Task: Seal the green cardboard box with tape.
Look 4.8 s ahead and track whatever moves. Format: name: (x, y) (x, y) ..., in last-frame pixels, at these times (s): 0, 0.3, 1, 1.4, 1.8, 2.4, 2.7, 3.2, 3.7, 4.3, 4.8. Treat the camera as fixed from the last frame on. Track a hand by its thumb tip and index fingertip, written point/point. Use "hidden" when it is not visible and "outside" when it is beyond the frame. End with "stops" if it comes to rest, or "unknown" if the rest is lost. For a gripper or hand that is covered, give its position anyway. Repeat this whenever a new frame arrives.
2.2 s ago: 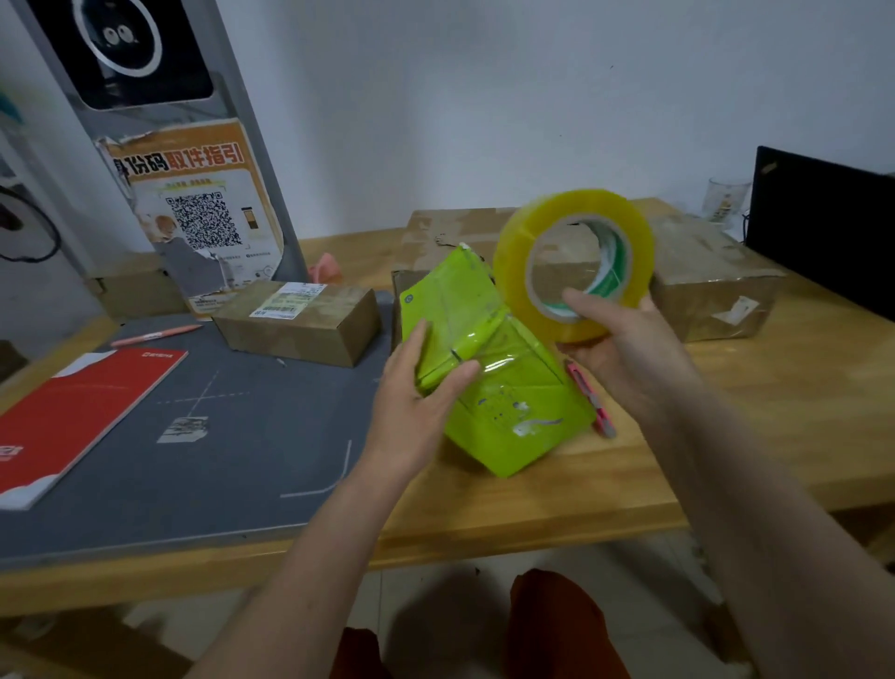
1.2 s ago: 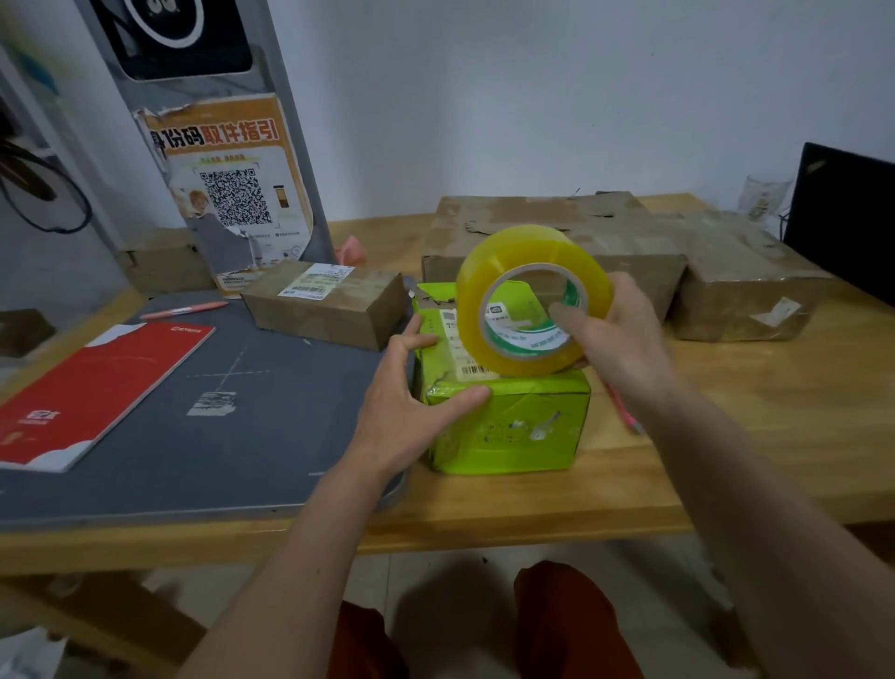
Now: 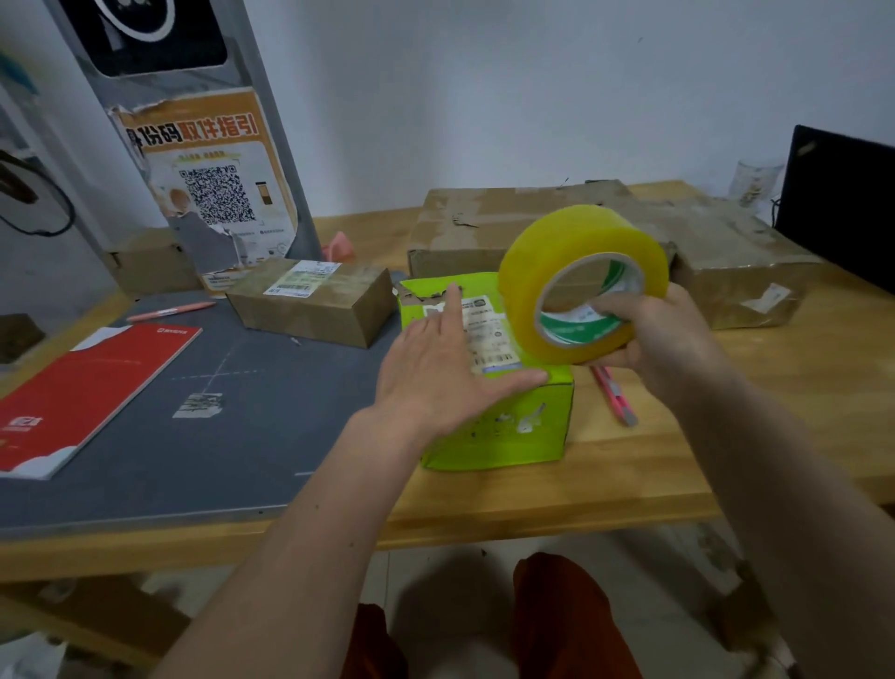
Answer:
green cardboard box: (487, 372) (489, 374) (480, 369) (507, 365) (497, 376) (496, 365) (495, 352) (544, 409) (565, 388) (578, 399) (578, 399)
yellowish packing tape roll: (583, 284) (624, 308) (613, 332) (493, 254) (458, 280) (594, 254) (617, 200) (612, 237) (616, 225) (623, 233) (598, 207)
left hand: (544, 376)/(454, 277) (548, 380)/(460, 283) (527, 395)/(453, 282) (525, 383)/(431, 318) (503, 374)/(434, 294) (527, 364)/(454, 315) (638, 375)/(506, 292) (640, 330)/(607, 307) (624, 313)/(601, 304) (671, 283)/(618, 272) (616, 180)/(596, 215)
right hand: (584, 302)/(580, 280) (626, 326)/(630, 303) (607, 353)/(606, 333) (516, 267)/(503, 258) (482, 282)/(489, 259) (581, 284)/(580, 284) (599, 215)/(587, 217) (596, 248)/(583, 256) (590, 226)/(588, 233) (637, 192)/(599, 226) (614, 320)/(601, 320)

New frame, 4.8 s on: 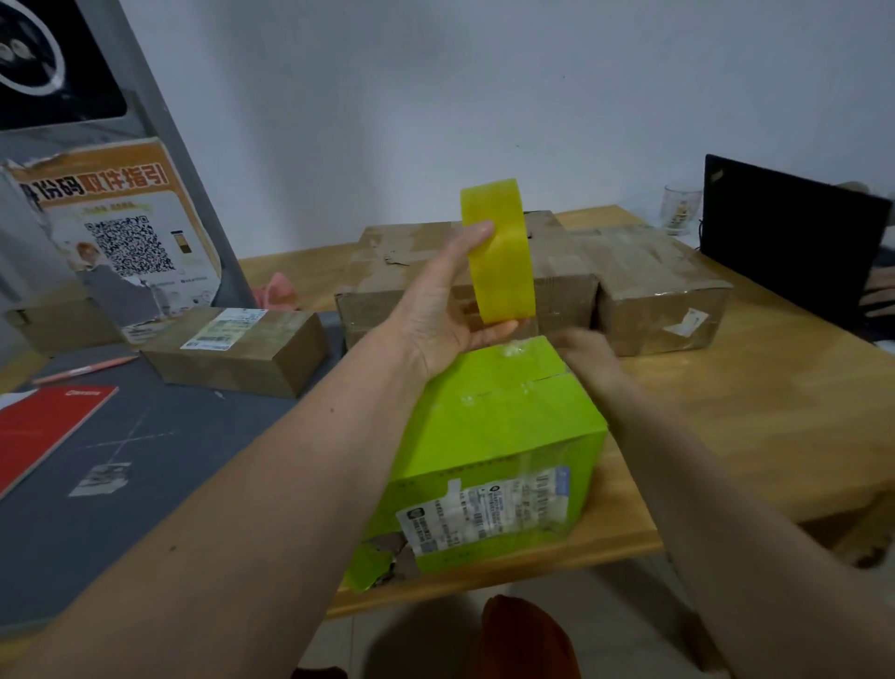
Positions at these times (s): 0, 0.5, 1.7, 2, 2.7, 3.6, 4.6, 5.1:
green cardboard box: (482, 451) (482, 451) (482, 451) (482, 451) (482, 451) (456, 463) (413, 450) (414, 458)
yellowish packing tape roll: (498, 252) (498, 247) (502, 250) (490, 239) (460, 242) (260, 237) (246, 386) (223, 403)
pink utility knife: hidden hidden (515, 339) (563, 336) hidden (611, 437) stops
left hand: (505, 229)/(503, 257) (494, 226)/(504, 251) (500, 229)/(509, 240) (493, 226)/(492, 238) (464, 219)/(458, 233) (239, 210)/(283, 225) (209, 382)/(270, 364) (206, 400)/(257, 376)
right hand: (538, 357)/(526, 357) (544, 385)/(559, 394) (561, 343)/(557, 344) (605, 334)/(596, 332) (540, 319)/(524, 307) (462, 455)/(430, 350) (400, 461)/(423, 415) (371, 465)/(373, 441)

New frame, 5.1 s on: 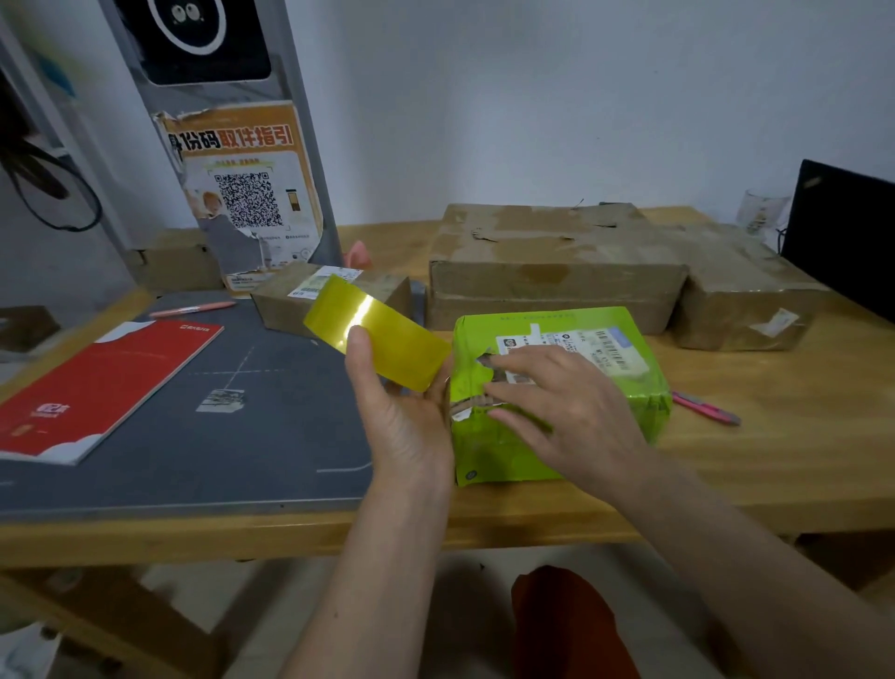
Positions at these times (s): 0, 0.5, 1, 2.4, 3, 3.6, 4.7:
green cardboard box: (557, 395) (558, 414) (558, 414) (542, 365) (516, 366) (512, 366) (500, 352)
yellowish packing tape roll: (378, 333) (543, 305) (567, 277) (635, 392) (665, 339) (628, 333) (634, 346)
left hand: (368, 327)/(404, 314) (526, 309)/(548, 291) (508, 364)/(512, 368) (503, 307)/(510, 321) (484, 286)/(483, 307) (487, 311)/(480, 322) (592, 390)/(561, 342)
right hand: (490, 407)/(486, 389) (516, 274)/(529, 250) (569, 251)/(585, 228) (635, 393)/(658, 361) (683, 348)/(690, 311) (654, 325)/(660, 281) (659, 335)/(662, 303)

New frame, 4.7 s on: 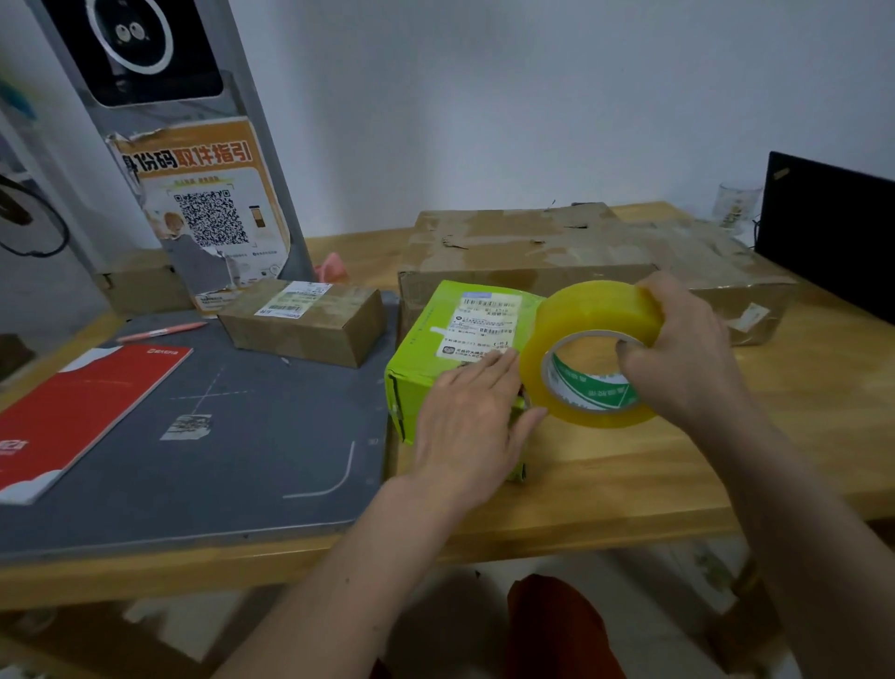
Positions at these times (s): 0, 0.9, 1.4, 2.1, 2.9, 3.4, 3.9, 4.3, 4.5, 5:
green cardboard box: (459, 367) (467, 367) (456, 364) (468, 380) (474, 378) (476, 372) (471, 371) (472, 370) (468, 370) (491, 383)
yellowish packing tape roll: (596, 353) (597, 403) (571, 369) (457, 292) (511, 284) (609, 305) (605, 342) (598, 355) (589, 348) (480, 302)
left hand: (554, 401)/(525, 351) (548, 403)/(537, 370) (515, 383)/(435, 327) (450, 362)/(427, 304) (467, 358)/(444, 289) (464, 365)/(436, 272) (535, 378)/(473, 309) (557, 379)/(506, 307) (542, 369)/(500, 299) (451, 372)/(464, 362)
right hand: (621, 341)/(621, 308) (611, 407)/(617, 396) (589, 366)/(590, 345) (465, 310)/(470, 296) (511, 308)/(522, 282) (614, 322)/(606, 290) (605, 373)/(601, 338) (583, 379)/(579, 357) (547, 375)/(522, 374) (489, 322)/(514, 327)

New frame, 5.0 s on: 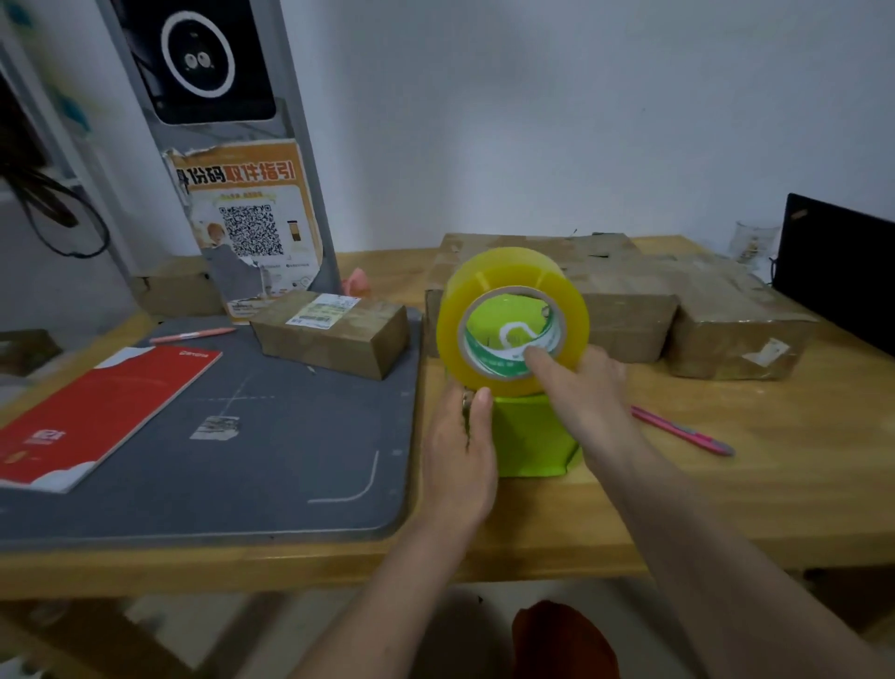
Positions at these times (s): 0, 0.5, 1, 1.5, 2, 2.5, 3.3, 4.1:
green cardboard box: (520, 400) (518, 407) (517, 400) (518, 401) (514, 386) (509, 390) (505, 388) (521, 415)
yellowish packing tape roll: (512, 322) (529, 329) (564, 329) (536, 329) (627, 330) (666, 322) (639, 380) (518, 313)
left hand: (483, 388)/(493, 380) (460, 397)/(447, 360) (484, 400)/(471, 357) (537, 432)/(488, 358) (544, 428)/(498, 348) (557, 409)/(526, 316) (559, 400)/(508, 327) (548, 390)/(498, 316)
right hand: (522, 341)/(541, 348) (539, 340)/(544, 335) (556, 335)/(590, 316) (534, 344)/(547, 340) (612, 351)/(615, 336) (661, 326)/(675, 323) (630, 388)/(628, 384) (533, 309)/(568, 346)

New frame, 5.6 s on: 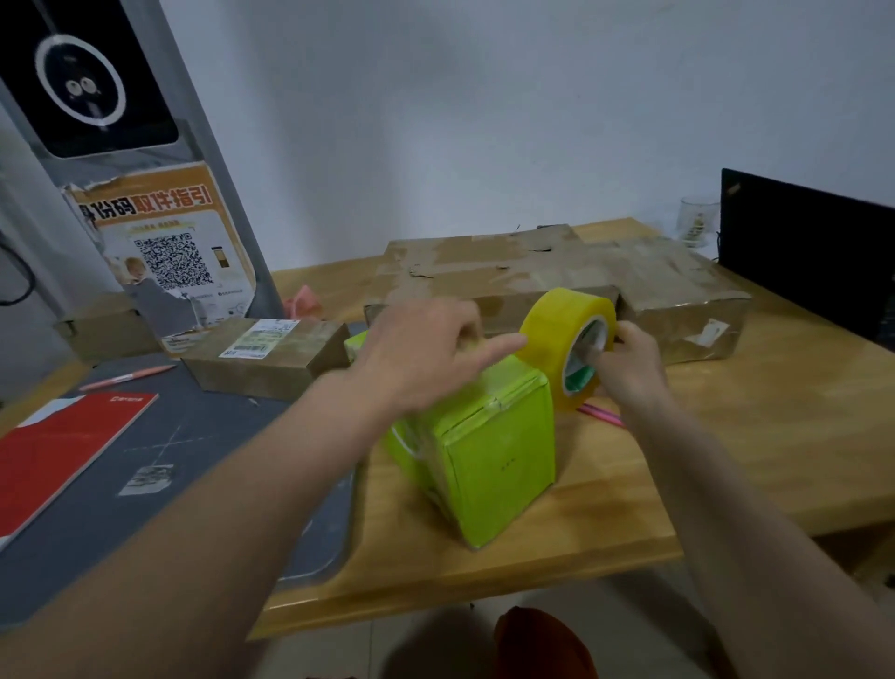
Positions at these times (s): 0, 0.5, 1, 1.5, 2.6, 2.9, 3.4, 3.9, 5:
green cardboard box: (464, 434) (481, 466) (490, 493) (490, 493) (490, 493) (490, 493) (490, 493) (489, 492) (454, 486)
yellowish packing tape roll: (566, 347) (564, 324) (537, 333) (524, 300) (512, 291) (514, 288) (516, 286) (516, 285) (327, 290)
pink utility knife: (601, 414) (601, 414) (601, 414) (599, 421) (554, 370) (617, 370) (614, 435) stops
left hand: (527, 330)/(473, 345) (590, 359)/(515, 361) (563, 307)/(559, 335) (564, 299)/(477, 262) (550, 319)/(498, 261) (556, 320)/(493, 252) (553, 314)/(491, 251) (558, 318)/(487, 252) (400, 329)/(269, 249)
right hand: (572, 343)/(583, 338) (562, 333)/(565, 312) (541, 333)/(537, 305) (589, 419)/(615, 426) (561, 357)/(550, 360) (640, 333)/(609, 339) (598, 353)/(583, 347) (498, 433)/(476, 378) (539, 363)/(531, 413)

